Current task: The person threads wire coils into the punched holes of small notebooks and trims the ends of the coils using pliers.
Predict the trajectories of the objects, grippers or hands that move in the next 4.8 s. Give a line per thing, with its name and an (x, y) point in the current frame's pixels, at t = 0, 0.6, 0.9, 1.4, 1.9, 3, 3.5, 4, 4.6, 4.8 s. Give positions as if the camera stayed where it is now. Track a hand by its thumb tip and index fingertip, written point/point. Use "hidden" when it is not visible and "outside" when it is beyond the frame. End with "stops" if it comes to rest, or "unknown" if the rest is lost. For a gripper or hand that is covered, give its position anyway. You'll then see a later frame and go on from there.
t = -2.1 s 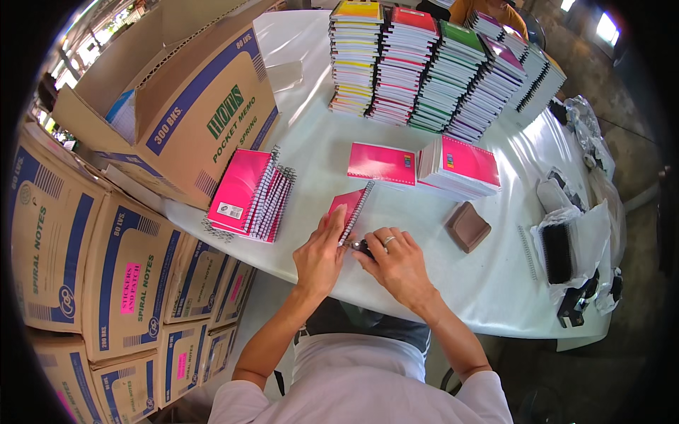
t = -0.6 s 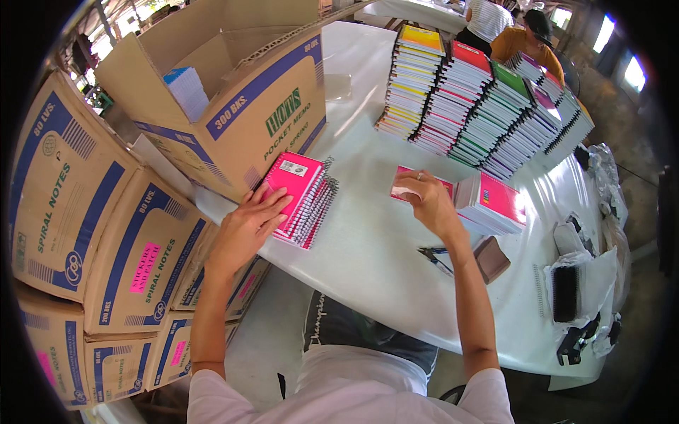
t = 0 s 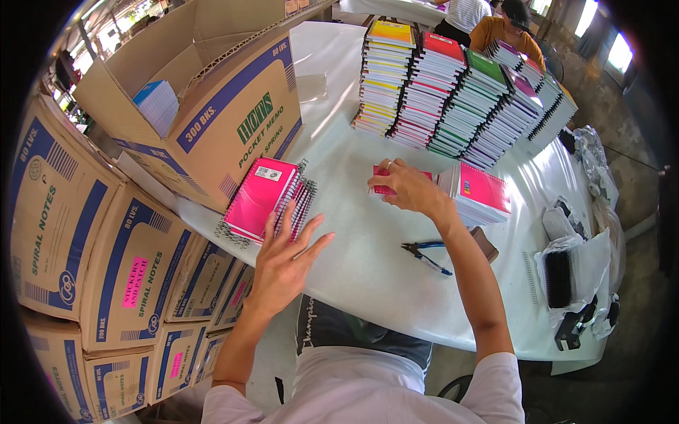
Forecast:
brown rubbing pad: (484, 245) (484, 245) (484, 245) (484, 245) (484, 245) (484, 245) (484, 245) (484, 245) (440, 282) (437, 278)
pink pocket notebook: (401, 182) (398, 182) (399, 184) (420, 244) (408, 282) (404, 278) (401, 278) (381, 281) (382, 277) (383, 273)
black wire coil: (529, 276) (529, 276) (529, 276) (529, 276) (529, 276) (452, 288) (456, 289) (445, 307) (447, 297) (447, 291)
left hand: (307, 252)/(328, 235) (319, 262)/(343, 247) (336, 262)/(355, 246) (400, 263)/(416, 231) (417, 289)/(426, 238) (416, 289)/(432, 259) (418, 291)/(430, 260) (409, 309)/(430, 280) (402, 292)/(420, 245) (399, 287)/(415, 237)
right hand: (387, 200)/(372, 188) (385, 198)/(372, 187) (388, 190)/(375, 177) (442, 245)/(455, 216) (397, 291)/(407, 278) (441, 292)/(440, 281) (442, 291)/(443, 280) (454, 285)/(461, 266) (460, 292)/(437, 279) (462, 293)/(437, 276)

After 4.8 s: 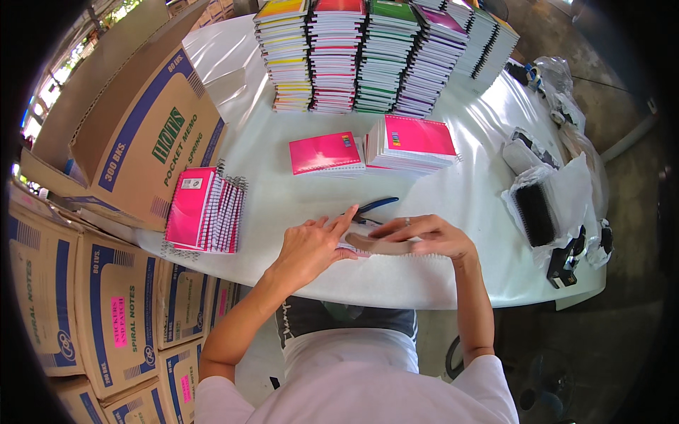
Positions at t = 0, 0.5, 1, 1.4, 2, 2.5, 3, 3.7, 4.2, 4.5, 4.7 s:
blue-handled pliers: (369, 211) (369, 211) (369, 211) (369, 211) (363, 209) (325, 249) (379, 215) (396, 220) stops
brown rubbing pad: (380, 244) (363, 228) (355, 230) (342, 229) (445, 203) stops
pink pocket notebook: (334, 249) (338, 244) (338, 248) (338, 249) (302, 215) (324, 209) (200, 182) (189, 204) stops
pink pocket notebook: (325, 152) (325, 152) (325, 152) (325, 152) (325, 152) (325, 152) (325, 152) (326, 153) (304, 158) (321, 168) (323, 169)
small stack of unbound pink notebooks: (328, 162) (328, 162) (328, 162) (328, 162) (328, 162) (328, 162) (328, 162) (328, 163) (305, 168) (328, 176) (327, 175)
black wire coil: (401, 254) (376, 254) (359, 253) (350, 248) (306, 212) (328, 209) (220, 183) (208, 202) stops
left hand: (352, 260)/(354, 206) (341, 251)/(334, 187) (338, 254)/(311, 193) (335, 252)/(310, 194) (298, 227)/(287, 201) (312, 243)/(306, 208) (219, 227)/(192, 186) (306, 164)/(324, 172) (295, 140)/(300, 149) (328, 156)/(333, 140) (330, 143)/(330, 115)
right hand: (413, 255)/(385, 241) (376, 246)/(367, 231) (376, 244)/(358, 233) (358, 245)/(348, 228) (372, 219)/(362, 201) (338, 262)/(328, 240) (387, 221)/(386, 209) (305, 132)/(332, 140) (304, 152)/(316, 177) (329, 205)/(329, 196) (338, 188)/(326, 170)

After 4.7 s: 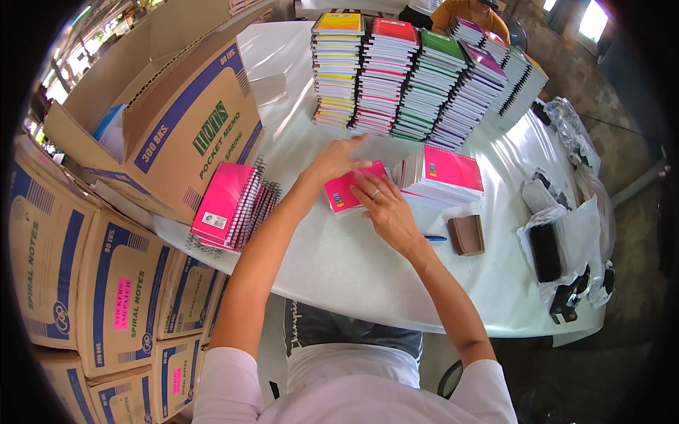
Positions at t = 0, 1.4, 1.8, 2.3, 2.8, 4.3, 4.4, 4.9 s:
pink pocket notebook: (355, 188) (345, 236) (370, 267) (378, 274) (379, 278) (360, 277) (363, 278) (365, 277)
black wire coil: hidden hidden hidden hidden hidden (424, 295) (416, 286) (415, 285)
left hand: (364, 163)/(367, 135) (326, 225)/(336, 218) (357, 269)/(337, 223) (383, 289)/(390, 257) (385, 285)/(391, 253) (389, 294)/(402, 267) (387, 298)/(406, 265) (372, 288)/(389, 236)
right hand: (369, 207)/(360, 189) (359, 260)/(352, 231) (381, 273)/(389, 261) (511, 237)/(517, 231) (526, 242)/(529, 240) (441, 272)/(430, 259) (475, 256)/(463, 237) (453, 267)/(448, 240)

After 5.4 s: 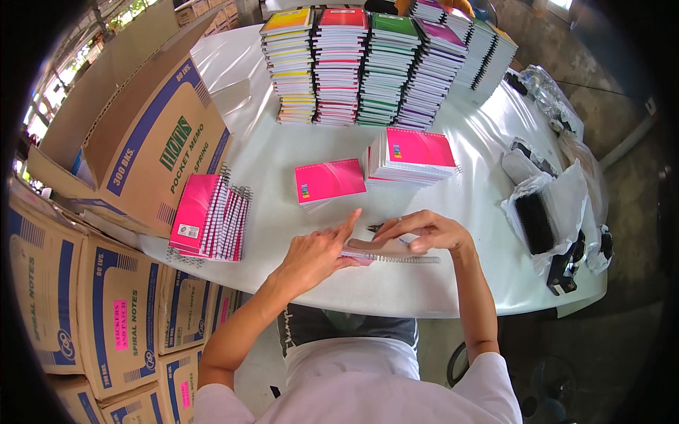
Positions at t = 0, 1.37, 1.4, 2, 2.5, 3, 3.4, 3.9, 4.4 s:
blue-handled pliers: (380, 228) (380, 228) (380, 228) (380, 228) (380, 228) (380, 228) (400, 219) (349, 263) (337, 270)
brown rubbing pad: (382, 247) (368, 254) (367, 251) (366, 236) (366, 232) (376, 228) (442, 209) stops
pink pocket notebook: (345, 258) (329, 257) (330, 256) (341, 242) (355, 249) (358, 253) (362, 245) (344, 226) (329, 217)
black wire coil: (395, 259) (393, 268) (387, 269) (373, 250) (371, 252) (366, 253) (364, 234) (349, 220) (331, 220)
left hand: (356, 267)/(357, 207) (341, 268)/(345, 233) (342, 266)/(346, 230) (345, 247)/(330, 184) (352, 252)/(339, 199) (348, 257)/(339, 205) (348, 250)/(353, 222) (327, 249)/(332, 208) (301, 248)/(316, 204)
right hand: (395, 254)/(375, 241) (386, 258)/(365, 248) (383, 257)/(364, 245) (383, 244)/(365, 229) (384, 242)/(370, 232) (387, 244)/(379, 225) (411, 236)/(412, 214) (355, 282)/(347, 257) (344, 281)/(335, 262)

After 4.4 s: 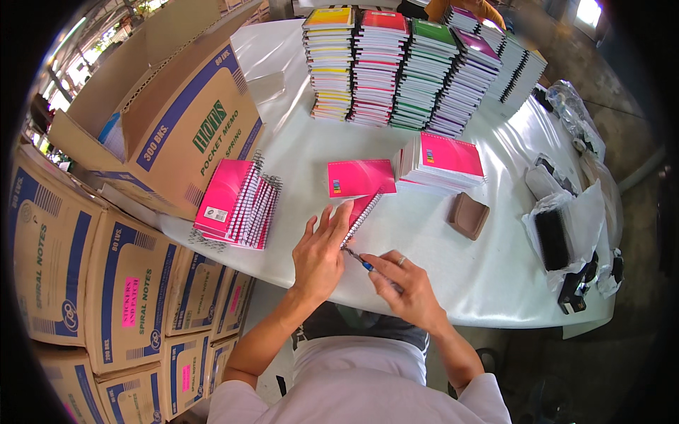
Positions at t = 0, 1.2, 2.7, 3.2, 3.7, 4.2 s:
blue-handled pliers: (368, 265) (418, 233) stops
pink pocket notebook: (358, 214) (219, 190) (222, 195) stops
pink pocket notebook: (361, 177) (361, 177) (358, 186) (353, 199) (373, 259) (383, 264)
black wire coil: (362, 217) (236, 190) (244, 197) stops
left hand: (327, 242)/(348, 200) (185, 207)/(182, 177) (310, 240)/(320, 220) (317, 203)/(336, 202) (353, 261)/(337, 216) (380, 274)/(394, 244)
right hand: (368, 278)/(361, 258) (237, 214)/(219, 198) (365, 197)/(361, 187) (366, 220)/(357, 200) (386, 267)/(392, 256) (509, 229)/(512, 223)

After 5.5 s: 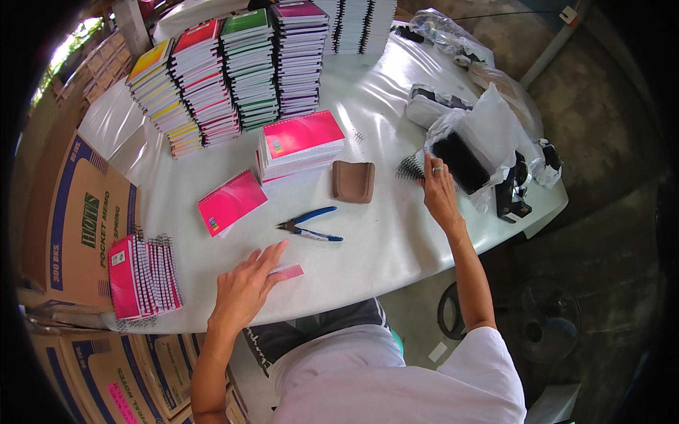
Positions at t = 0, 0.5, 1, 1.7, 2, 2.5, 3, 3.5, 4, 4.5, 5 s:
blue-handled pliers: (306, 225) (306, 225) (306, 225) (306, 225) (306, 225) (306, 225) (306, 225) (306, 225) (306, 225) (306, 225) (272, 271)
brown rubbing pad: (353, 181) (353, 181) (353, 181) (353, 181) (353, 181) (304, 261) (297, 267) (273, 269) (250, 263) (337, 200) (336, 205)
pink pocket notebook: (278, 276) (277, 270) (274, 272) (274, 273) (270, 287) (272, 284) (269, 285) (261, 277) (271, 276) (263, 269) (239, 252)
black wire coil: hidden (321, 247) (319, 246) (330, 256) (334, 267) (333, 274) (321, 279) (296, 276) (281, 274) (265, 256) (241, 252)
left hand: (284, 277)/(280, 242) (281, 273)/(285, 239) (262, 270)/(276, 232) (291, 273)/(292, 242) (295, 290)/(305, 268) (287, 290)/(276, 246) (279, 287)/(265, 243) (274, 281)/(224, 228) (271, 281)/(222, 233) (253, 278)/(247, 252) (246, 273)/(222, 248)
right hand: (417, 179)/(426, 153) (321, 252)/(308, 240) (316, 258)/(303, 249) (313, 267)/(305, 256) (341, 241)/(327, 222) (339, 274)/(313, 262) (324, 276)/(298, 262) (317, 271)/(292, 259) (290, 276)/(271, 262) (352, 219)/(344, 192) (288, 287)/(266, 267)

